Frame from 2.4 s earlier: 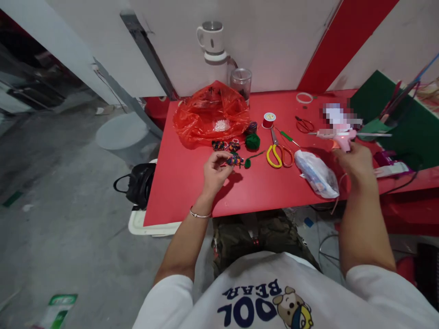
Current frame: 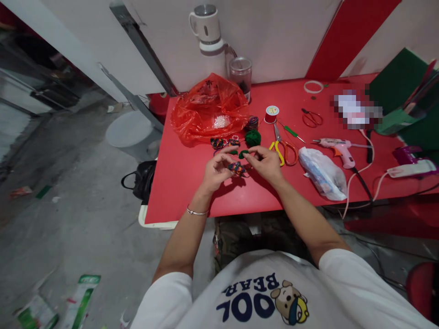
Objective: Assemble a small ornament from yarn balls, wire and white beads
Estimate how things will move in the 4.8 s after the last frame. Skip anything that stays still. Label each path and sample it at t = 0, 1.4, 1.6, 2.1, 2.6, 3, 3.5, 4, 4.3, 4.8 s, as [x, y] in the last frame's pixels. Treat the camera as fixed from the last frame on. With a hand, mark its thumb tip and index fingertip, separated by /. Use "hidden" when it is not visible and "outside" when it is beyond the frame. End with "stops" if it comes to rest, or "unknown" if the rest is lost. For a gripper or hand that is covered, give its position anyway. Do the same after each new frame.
left hand: [238, 170]/[232, 166] [236, 167]/[230, 161] [238, 169]/[232, 162] [238, 169]/[232, 163] [238, 168]/[231, 163] [239, 168]/[231, 163] [237, 166]/[232, 157] [238, 165]/[236, 156] [238, 163]/[234, 158] [238, 162]/[233, 155]
right hand: [244, 153]/[245, 155] [245, 152]/[245, 150] [245, 152]/[245, 150] [246, 153]/[242, 153] [244, 156]/[240, 155] [244, 156]/[240, 155] [243, 158]/[238, 156] [241, 159]/[237, 156] [240, 160]/[236, 154] [235, 165]/[234, 150]

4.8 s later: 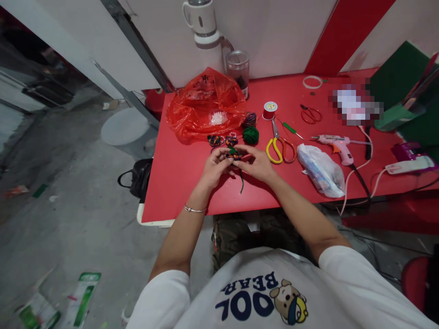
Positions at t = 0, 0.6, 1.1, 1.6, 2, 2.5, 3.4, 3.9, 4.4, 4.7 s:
multicolored yarn ornament: [234, 158] [233, 157] [235, 155] [235, 156] [235, 157] [234, 157] [228, 156] [216, 151] stops
small green yarn leaf: [233, 152] [228, 151] [228, 150] [230, 151] [230, 150] [231, 151] [229, 152] [214, 149] hidden hidden
small green yarn leaf: hidden hidden hidden hidden hidden hidden hidden [230, 149] [232, 146] [231, 160]
left hand: [236, 159]/[230, 152] [233, 157]/[228, 153] [235, 155]/[230, 155] [236, 156]/[230, 153] [233, 154]/[230, 152] [231, 153]/[229, 151] [230, 159]/[227, 152] [218, 153]/[214, 149] stops
right hand: [233, 162]/[232, 147] [232, 164]/[232, 147] [235, 160]/[235, 150] [236, 157]/[236, 152] [238, 155]/[237, 151] [239, 154]/[237, 150] [258, 140]/[256, 136] [236, 152]/[232, 150] [237, 146]/[235, 148] [233, 160]/[235, 163]

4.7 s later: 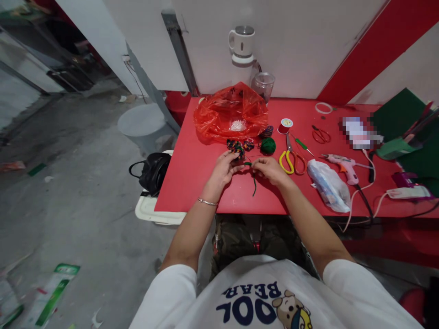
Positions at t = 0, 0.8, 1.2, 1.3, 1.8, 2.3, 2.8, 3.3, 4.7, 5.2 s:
multicolored yarn ornament: [239, 154] [243, 157] [247, 159] [248, 162] [249, 162] [246, 157] [243, 156] [247, 160] stops
small green yarn leaf: [248, 164] [251, 161] [261, 153] [260, 154] [261, 156] [260, 153] [272, 150] [261, 154] [256, 155] [257, 156]
left hand: [239, 154]/[237, 152] [244, 155]/[239, 152] [252, 164]/[246, 154] [254, 166]/[247, 156] [252, 166]/[251, 157] [248, 162]/[246, 157] [246, 160]/[241, 154] [251, 166]/[247, 158] stops
right hand: [250, 164]/[252, 168] [244, 169]/[250, 160] [256, 156]/[257, 154] [256, 155]/[257, 155] [255, 158]/[253, 158] [253, 161]/[252, 154] [262, 156]/[262, 152] [257, 155]/[254, 159] stops

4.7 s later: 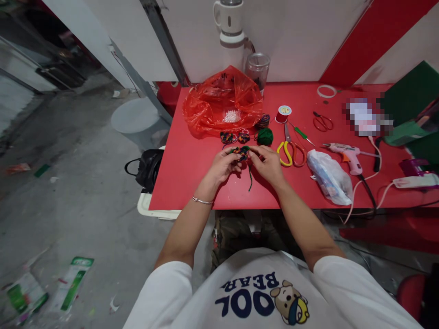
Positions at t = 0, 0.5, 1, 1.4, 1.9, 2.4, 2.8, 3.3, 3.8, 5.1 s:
pink hot glue gun: [348, 153] [348, 153] [348, 153] [348, 153] [350, 154] [366, 154] [335, 167] [297, 155] [296, 155] [350, 155]
multicolored yarn ornament: [240, 154] [240, 154] [241, 154] [240, 153] [242, 158] [246, 158] [247, 161] [249, 164] [249, 164] [240, 154]
small green yarn leaf: [235, 152] [233, 152] [234, 152] [235, 151] [238, 156] [241, 157] [243, 160] [244, 163] [243, 164] [233, 153]
small green yarn leaf: [245, 150] [246, 150] [246, 151] [252, 157] stops
left hand: [241, 157]/[239, 152] [243, 157]/[240, 153] [243, 157]/[241, 154] [242, 157]/[240, 153] [248, 163]/[246, 153] [247, 163]/[246, 151] [248, 166]/[247, 153] [252, 170]/[249, 155] [251, 171]/[249, 155] [244, 157]/[237, 145]
right hand: [249, 152]/[245, 149] [250, 151]/[246, 152] [249, 151]/[246, 153] [292, 154]/[289, 150] [347, 165]/[352, 162] [358, 169]/[362, 174] [328, 183]/[334, 178] [292, 166]/[299, 161] [296, 165]/[298, 161] [263, 157]/[260, 157]

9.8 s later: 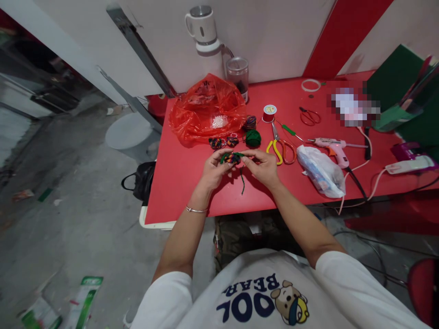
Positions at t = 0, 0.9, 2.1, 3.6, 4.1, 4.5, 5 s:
multicolored yarn ornament: [231, 159] [230, 160] [233, 155] [227, 155] [222, 152] [226, 154] [228, 154]
small green yarn leaf: [224, 158] [223, 158] [227, 154] [220, 153] [215, 149] hidden hidden
small green yarn leaf: [237, 156] [235, 158] [239, 152] [231, 155] [227, 153] hidden hidden
left hand: [235, 163]/[231, 151] [232, 164]/[232, 151] [235, 157]/[230, 153] [230, 153]/[224, 153] [223, 151]/[219, 150] [226, 154]/[222, 153] [227, 152]/[224, 153]
right hand: [242, 157]/[238, 154] [240, 158]/[236, 157] [237, 154]/[238, 148] [237, 159]/[231, 154] [279, 173]/[277, 178] [436, 213]/[427, 190] [229, 177]/[237, 151]

